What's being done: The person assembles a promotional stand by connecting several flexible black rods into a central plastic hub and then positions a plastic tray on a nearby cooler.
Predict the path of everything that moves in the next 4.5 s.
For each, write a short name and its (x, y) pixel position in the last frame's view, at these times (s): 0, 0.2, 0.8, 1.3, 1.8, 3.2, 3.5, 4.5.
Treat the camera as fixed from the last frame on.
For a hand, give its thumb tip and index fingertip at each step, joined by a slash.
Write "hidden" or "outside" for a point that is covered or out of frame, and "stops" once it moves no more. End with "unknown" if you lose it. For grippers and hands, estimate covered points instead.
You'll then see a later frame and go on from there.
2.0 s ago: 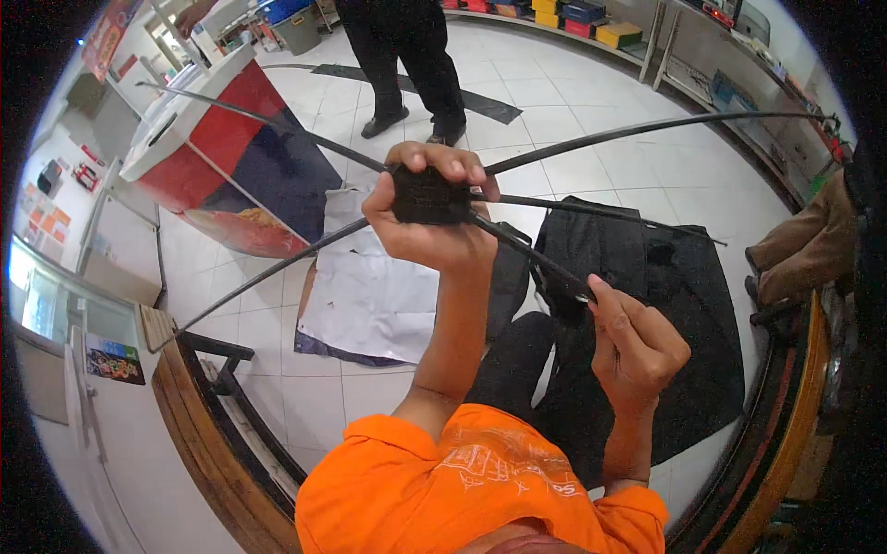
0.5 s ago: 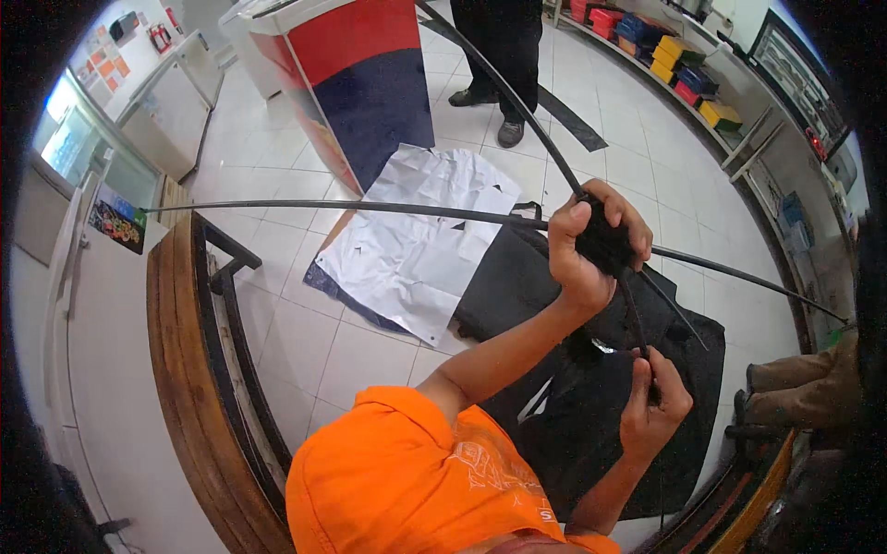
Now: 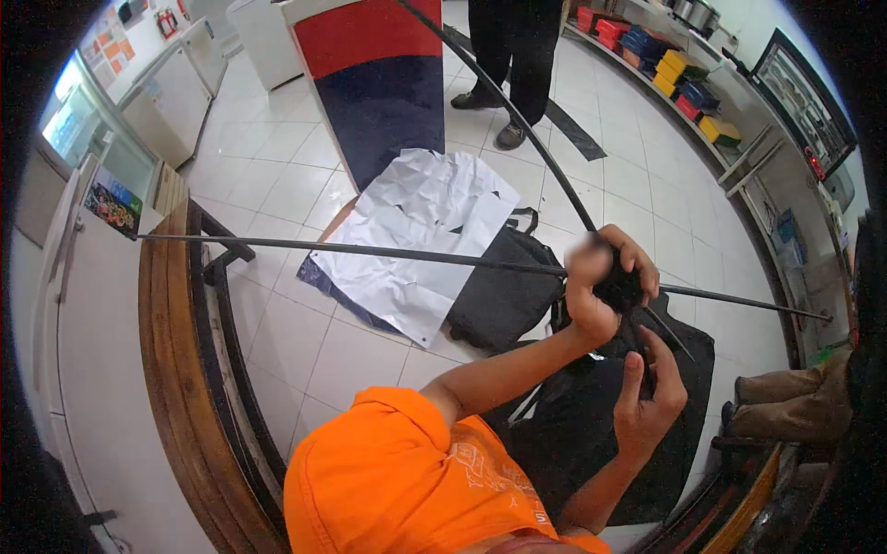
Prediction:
black rod stand with central hub: (618, 284) (624, 290) (649, 289) (685, 303) (734, 318) (757, 311) (732, 286) (808, 235)
left hand: (596, 249)/(621, 263) (603, 257)/(627, 274) (599, 250)/(623, 261) (632, 264)/(647, 272) (709, 279)/(715, 295) unknown
right hand: (640, 350)/(644, 335) (643, 351)/(643, 340) (643, 373)/(650, 368) (648, 392)/(653, 388) (659, 401)/(659, 393) (639, 393)/(642, 388) (637, 377)/(638, 373) (626, 381)/(628, 382)

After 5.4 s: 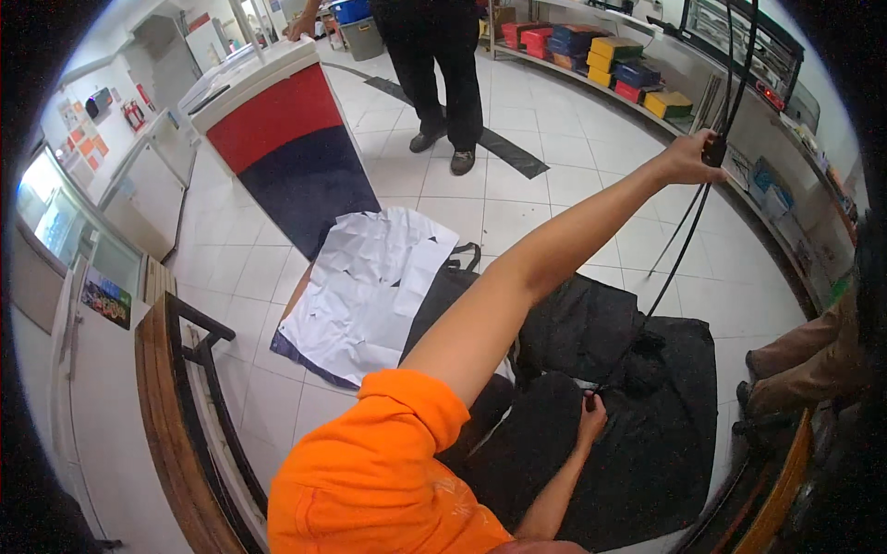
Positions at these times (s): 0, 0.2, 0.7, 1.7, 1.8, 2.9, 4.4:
white plastic tray: (67, 332) (67, 332) (67, 332) (67, 332) (67, 332) (63, 365) (65, 384)
left hand: (725, 182)/(712, 140) (708, 191)/(696, 142) (429, 340)/(424, 327) (115, 451)/(116, 444) (103, 439)/(106, 434) (61, 366)/(76, 368) (78, 411)/(86, 405)
right hand: (584, 396)/(590, 394) (587, 401)/(592, 395) (589, 444)/(601, 438) (494, 492)/(497, 487) (496, 493)/(498, 490) (215, 435)/(235, 437) (242, 511)/(262, 510)

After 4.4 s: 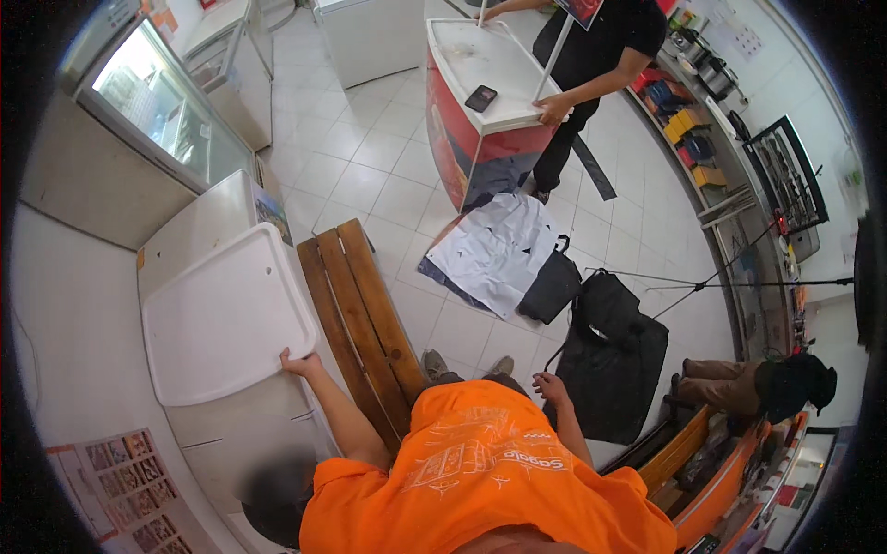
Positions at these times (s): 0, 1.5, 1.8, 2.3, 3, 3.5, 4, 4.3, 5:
white plastic tray: (226, 319) (230, 315) (229, 317) (231, 319) (231, 300) (232, 277) stops
left hand: (285, 348)/(284, 337) (286, 341)/(293, 335) (284, 342)/(287, 332) (288, 340)/(290, 329) (284, 319)/(291, 315) (346, 317)/(357, 317) (323, 204)/(325, 211) (299, 116)/(300, 123) (320, 79)/(318, 87)
right hand: (537, 376)/(534, 376) (535, 405)/(532, 404) (534, 405)/(531, 404) (533, 403)/(530, 402) (548, 337)/(546, 341) (492, 129)/(490, 131) (480, 80)/(486, 79) (482, 73)/(494, 72) (484, 69)/(502, 71)

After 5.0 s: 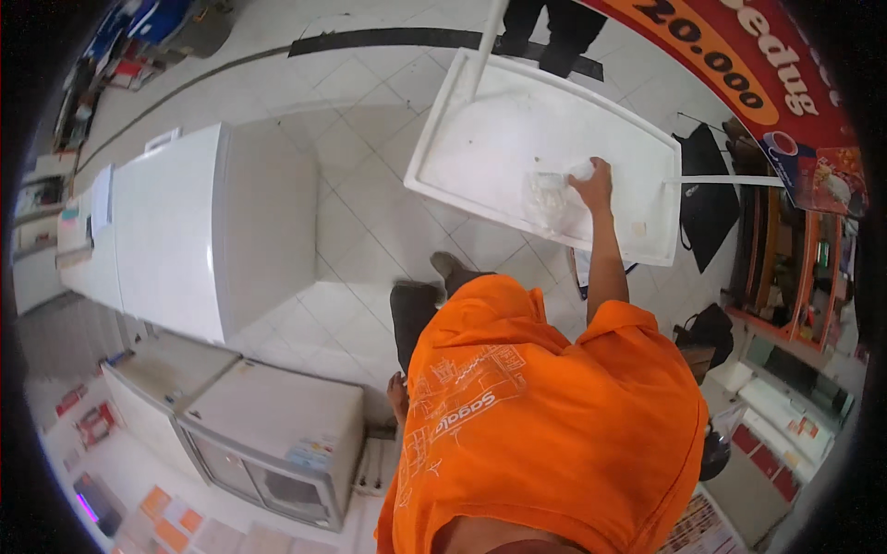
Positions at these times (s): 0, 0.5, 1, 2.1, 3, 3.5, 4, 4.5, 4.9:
small white plastic piece: (582, 170) (507, 146) (426, 56) (487, 6) (565, 67) (564, 87) (578, 148) (574, 167) (576, 162)
left hand: (397, 372)/(399, 370) (280, 267)/(284, 265) (281, 141)/(287, 143) outside outside outside (541, 6)/(536, 10) (530, 32)/(528, 37) (523, 35)/(522, 39)
right hand: (571, 174)/(593, 158) (490, 142)/(510, 130) (412, 66)/(452, 42) (490, 2)/(496, 1) (575, 60)/(573, 65) (577, 81)/(574, 88) (583, 138)/(582, 147) (578, 158)/(579, 169) (580, 154)/(584, 163)

